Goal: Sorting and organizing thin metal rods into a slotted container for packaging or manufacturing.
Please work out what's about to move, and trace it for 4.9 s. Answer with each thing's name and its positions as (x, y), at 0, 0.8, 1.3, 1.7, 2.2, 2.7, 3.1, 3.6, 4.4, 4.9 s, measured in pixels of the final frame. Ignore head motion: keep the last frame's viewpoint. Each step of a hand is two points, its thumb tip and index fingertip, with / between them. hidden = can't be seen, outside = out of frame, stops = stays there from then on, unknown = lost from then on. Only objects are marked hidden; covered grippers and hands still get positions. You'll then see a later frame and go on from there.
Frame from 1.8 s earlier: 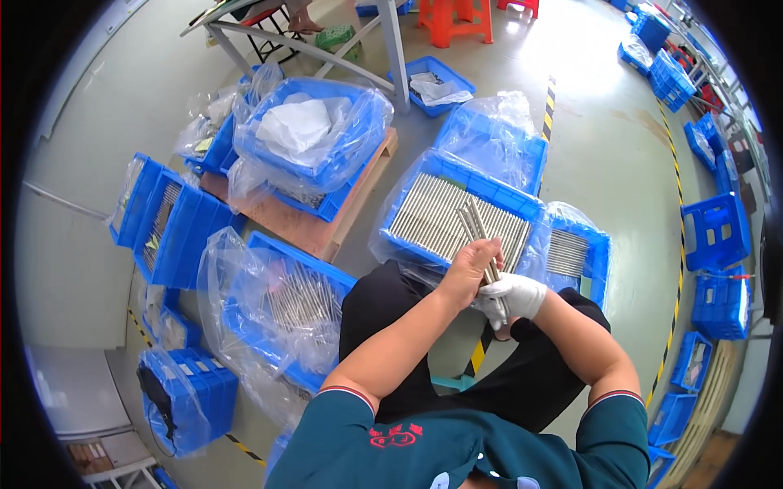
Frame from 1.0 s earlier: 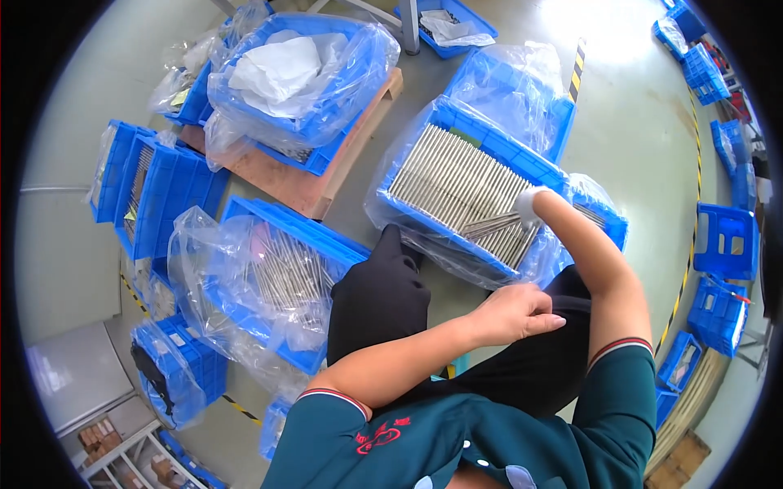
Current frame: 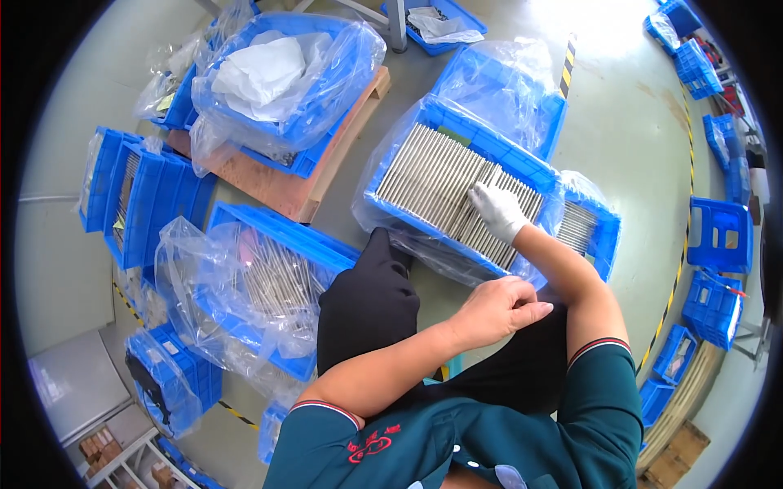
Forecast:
bunch of thin metal rods: hidden hidden hidden hidden hidden hidden hidden (568, 246) (549, 259) (546, 277)
left hand: (545, 311)/(525, 311) (544, 306)/(522, 312) (543, 305)/(523, 310) (548, 336)/(530, 333) (543, 349)/(521, 345) (541, 345)/(518, 340) (536, 336)/(517, 332) (518, 315)/(509, 318) (516, 294)/(505, 299) (523, 284)/(512, 299)
right hand: (486, 207)/(477, 194) (481, 218)/(479, 213) (486, 225)/(486, 223) (506, 181)/(502, 171) (480, 172)/(485, 161) (480, 219)/(483, 227) (489, 212)/(494, 224) (583, 256)/(583, 253) (556, 264)/(556, 262) (541, 286)/(544, 288)

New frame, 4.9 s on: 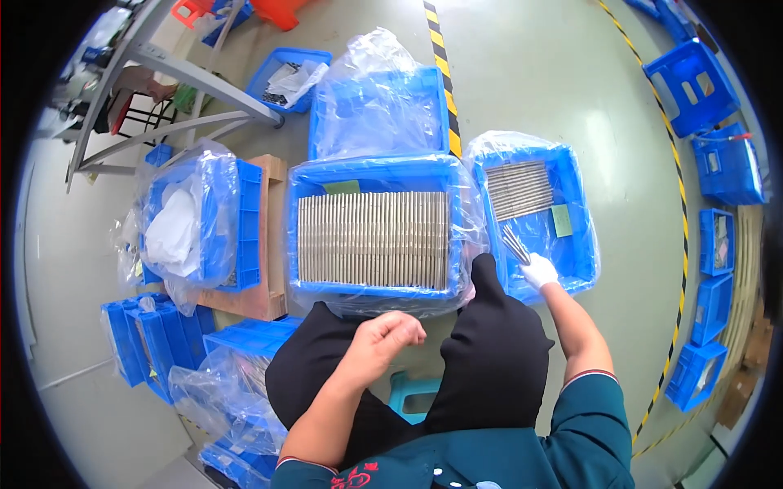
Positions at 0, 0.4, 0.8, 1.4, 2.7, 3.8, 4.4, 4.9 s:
bunch of thin metal rods: (524, 253) (513, 203) (352, 278) (357, 281) (402, 235) (345, 275) stops
left hand: (410, 326)/(415, 340) (297, 283)/(330, 291) (238, 277)/(269, 271) (278, 279)/(311, 277) (374, 314)/(391, 332) (259, 279)/(286, 271) (295, 282)/(323, 271) (302, 283)/(324, 282)
right hand: (521, 265)/(528, 264) (516, 229)/(520, 229) (360, 323)/(366, 310) (354, 319)/(360, 313) (376, 189)/(390, 204) (342, 301)/(353, 298) (345, 291)/(344, 278) (330, 281)/(335, 275)

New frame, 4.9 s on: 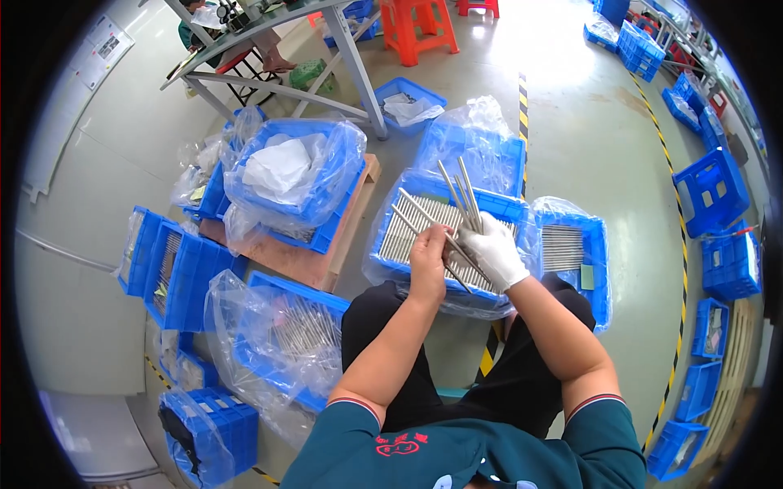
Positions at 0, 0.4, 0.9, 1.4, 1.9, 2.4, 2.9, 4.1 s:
bunch of thin metal rods: (462, 231) (483, 236) (480, 245) (470, 240) (452, 245) (461, 247) (473, 256) (449, 247)
left hand: (438, 226)/(452, 232) (476, 249)/(480, 267) (462, 242)/(473, 265) (445, 234)/(458, 246) (411, 219)/(431, 223) (450, 232)/(464, 237) (474, 246)/(480, 264) (421, 221)/(436, 226)
right hand: (465, 227)/(464, 228) (476, 206)/(474, 220) (476, 220)/(478, 232) (477, 218)/(478, 229) (476, 248)/(473, 252) (463, 240)/(458, 237) (474, 209)/(474, 223) (480, 234)/(473, 240)

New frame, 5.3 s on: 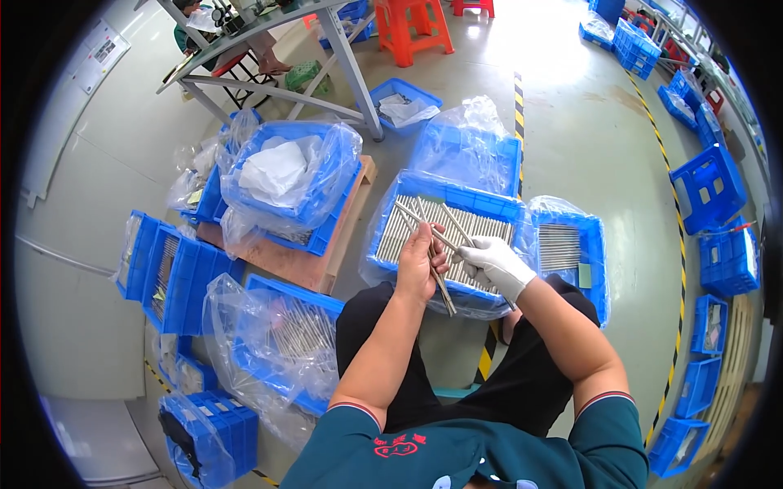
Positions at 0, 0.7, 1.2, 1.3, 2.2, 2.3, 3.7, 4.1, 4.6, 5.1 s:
bunch of thin metal rods: (440, 253) (443, 254) (472, 287) (463, 281) (431, 257) (428, 255) (441, 254) (465, 285) (464, 276) (436, 249)
left hand: (425, 226)/(440, 229) (443, 233)/(453, 243) (486, 267)/(485, 284) (473, 255)/(477, 272) (416, 223)/(433, 232) (406, 221)/(425, 227) (452, 238)/(459, 247) (478, 263)/(481, 278) (462, 249)/(472, 265) (441, 237)/(452, 246)
right hand: (462, 250)/(462, 261) (465, 224)/(464, 240) (505, 183)/(506, 195) (501, 188)/(501, 207) (475, 238)/(465, 235) (474, 250)/(458, 240) (459, 221)/(464, 239) (511, 174)/(508, 193) (462, 244)/(468, 244) (455, 279)/(461, 267)

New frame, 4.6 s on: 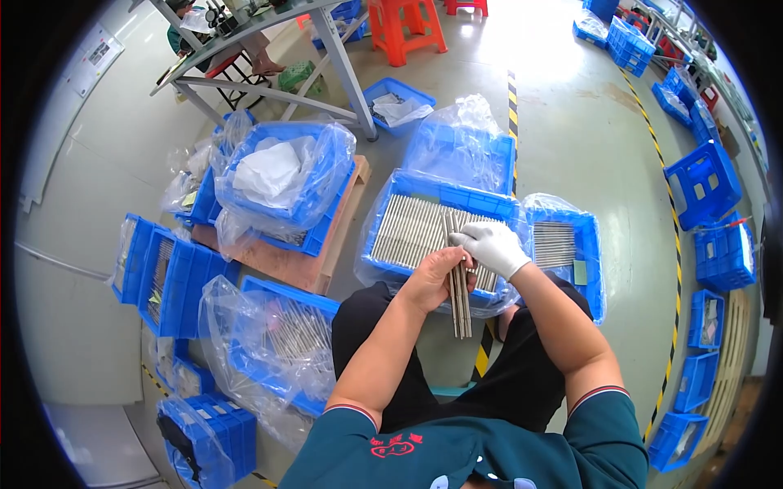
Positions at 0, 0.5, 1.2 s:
bunch of thin metal rods: (458, 274) (430, 248) (494, 249)
left hand: (456, 247)/(466, 263) (435, 236)/(446, 244) (524, 313)/(510, 319)
right hand: (456, 242)/(462, 243) (449, 277)/(455, 265) (509, 235)/(510, 236)

